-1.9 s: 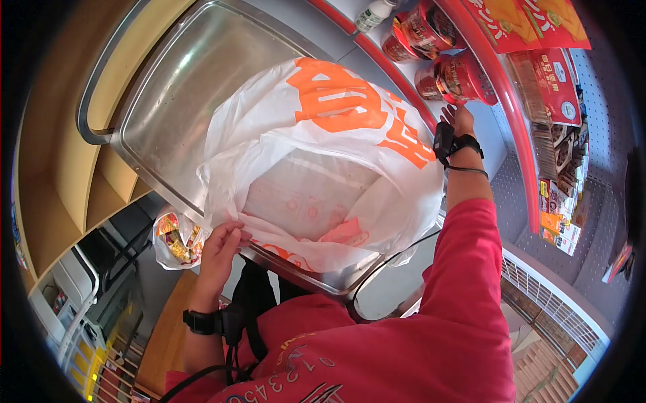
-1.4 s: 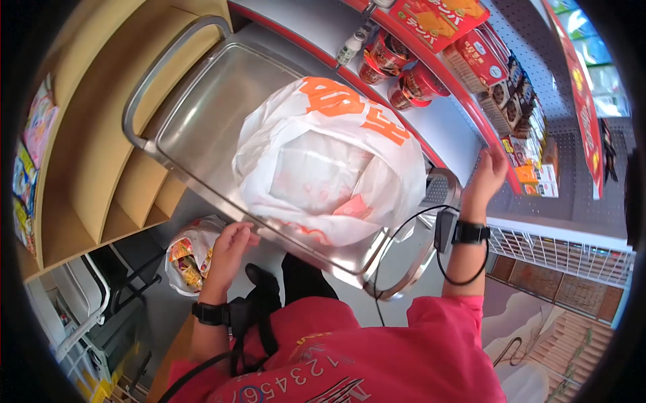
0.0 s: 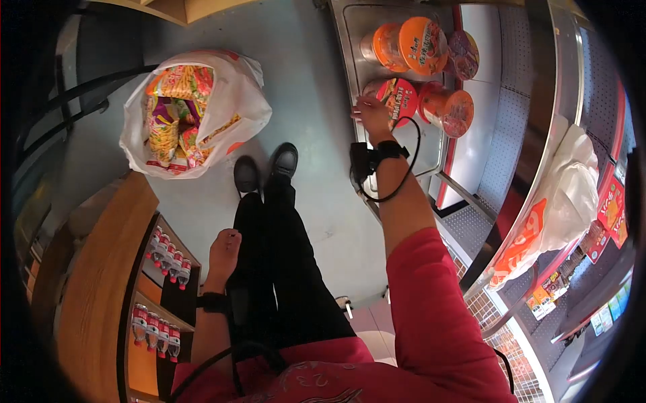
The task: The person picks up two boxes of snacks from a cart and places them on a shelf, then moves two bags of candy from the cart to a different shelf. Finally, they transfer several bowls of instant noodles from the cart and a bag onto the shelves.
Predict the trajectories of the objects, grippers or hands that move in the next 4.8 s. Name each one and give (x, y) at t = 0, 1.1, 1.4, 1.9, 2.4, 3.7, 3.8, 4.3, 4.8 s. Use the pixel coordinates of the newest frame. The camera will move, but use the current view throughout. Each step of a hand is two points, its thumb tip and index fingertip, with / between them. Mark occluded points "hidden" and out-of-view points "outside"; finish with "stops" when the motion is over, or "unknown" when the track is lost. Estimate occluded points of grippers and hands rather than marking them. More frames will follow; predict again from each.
red instant noodle bowl: (394, 101) (394, 101) (394, 101) (394, 101) (391, 102) (509, 371) (494, 364) (538, 267) (597, 109)
left hand: (238, 236)/(235, 233) (243, 224)/(239, 222) (250, 223)/(245, 220) (249, 223)/(243, 221) (254, 223)/(248, 221) (236, 298)/(220, 282) (305, 362)/(282, 330) (567, 348)/(579, 297) (599, 192)/(585, 169)
right hand: (357, 101)/(355, 98) (426, 119)/(421, 112) (426, 118)/(421, 112) (425, 121)/(419, 116) (403, 117)/(403, 115) outside (492, 397)/(487, 397) (553, 355)/(555, 342) (442, 318)/(431, 307)

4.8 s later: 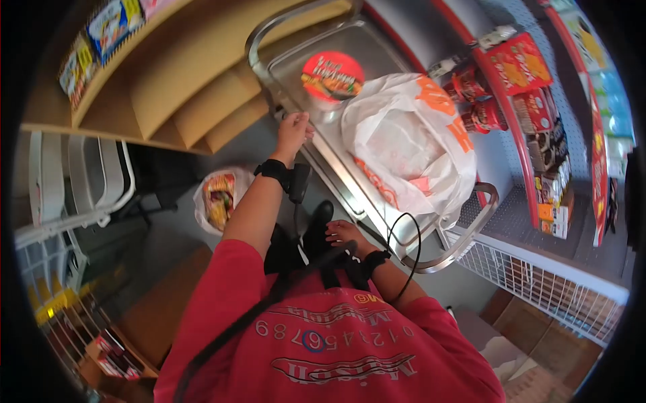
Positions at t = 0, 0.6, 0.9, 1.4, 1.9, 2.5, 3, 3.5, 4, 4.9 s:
stack of two orange noodle bowls: (307, 123) (307, 123) (307, 123) (307, 132) (247, 180) (352, 262) (408, 169) (458, 265) (544, 240) (510, 219)
left hand: (308, 118)/(308, 118) (249, 268)/(249, 268) (274, 237)/(275, 237) (277, 243)/(278, 244) (223, 201)/(226, 190) (236, 276)/(211, 195) (250, 204)/(331, 168) (383, 191)/(413, 185) (524, 179)/(518, 169) (462, 155)/(455, 162)
right hand: (331, 227)/(328, 226) (323, 196)/(321, 197) (316, 141)/(315, 142) (313, 142)/(311, 143) (272, 201)/(270, 199) (348, 285)/(346, 262) (482, 365)/(477, 316) (441, 322)/(437, 286) (517, 254)/(508, 244) (492, 232)/(493, 228)

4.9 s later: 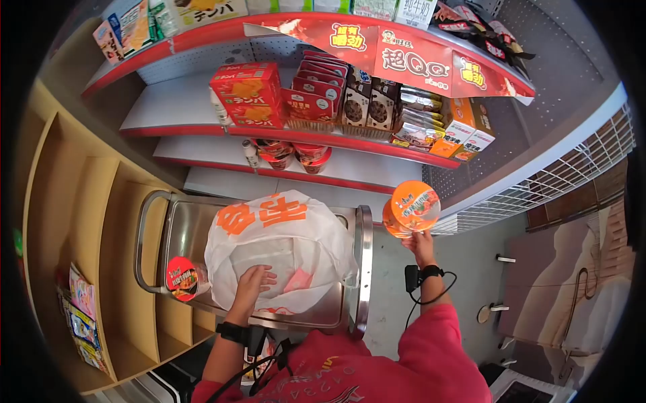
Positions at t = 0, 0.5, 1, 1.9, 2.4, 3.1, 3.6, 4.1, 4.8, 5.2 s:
stack of two orange noodle bowls: (410, 211) (383, 180) (362, 163) (350, 159) stops
stack of two purple noodle bowls: (232, 258) (232, 258) (232, 258) (232, 258) (232, 258) (232, 258) (232, 258) (232, 258) (234, 258) (228, 290)
left hand: (261, 267)/(271, 269) (264, 260)/(273, 263) (264, 261)/(272, 264) (256, 267)/(264, 270) (231, 310)/(239, 314) (260, 387)/(265, 388) (274, 369)/(278, 369) (277, 362)/(281, 362) (279, 360)/(283, 360) (264, 359)/(268, 359)
right hand: (414, 231)/(415, 224) (392, 195)/(391, 192) (373, 167)/(374, 162) (363, 167)/(366, 163) (425, 242)/(422, 245) (283, 338)/(284, 335) (261, 293)/(264, 292) (266, 274)/(271, 271) (245, 252)/(245, 252) (249, 288)/(249, 287)

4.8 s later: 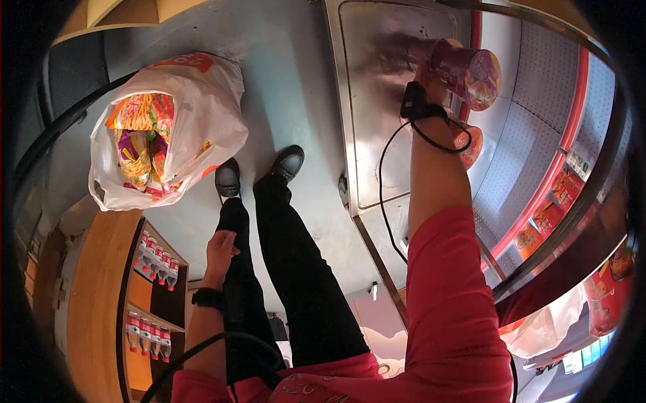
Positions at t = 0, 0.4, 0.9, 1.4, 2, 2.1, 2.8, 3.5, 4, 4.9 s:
stack of two purple noodle bowls: (456, 71) (417, 92) outside hidden hidden hidden outside (486, 370) (504, 316) (516, 287)
left hand: (231, 234)/(234, 236) (223, 232)/(226, 232) outside/(111, 335) unknown
right hand: (439, 70)/(432, 64) (384, 106)/(384, 102) outside/(336, 357) unknown

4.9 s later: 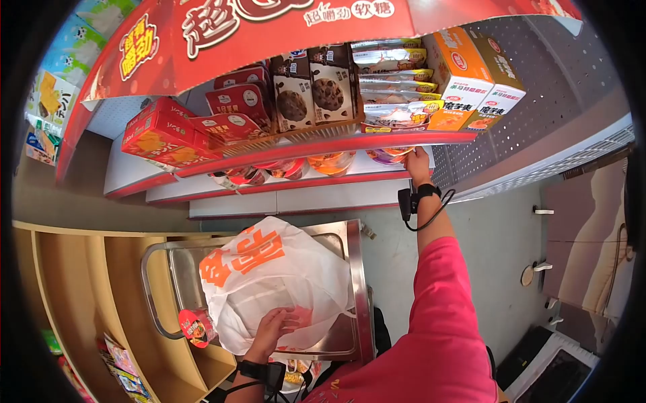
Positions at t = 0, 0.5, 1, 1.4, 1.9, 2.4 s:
stack of two purple noodle bowls: (391, 154) (380, 155) (377, 155) stops
left hand: (284, 313)/(293, 310) (284, 310)/(293, 308) (286, 312)/(294, 309) (285, 315)/(293, 312) (279, 352)/(287, 348) outside
right hand: (409, 148)/(405, 148) (400, 147)/(400, 153) (400, 146)/(397, 150) (413, 166)/(412, 163) (421, 328)/(423, 332) (381, 351)/(383, 351)

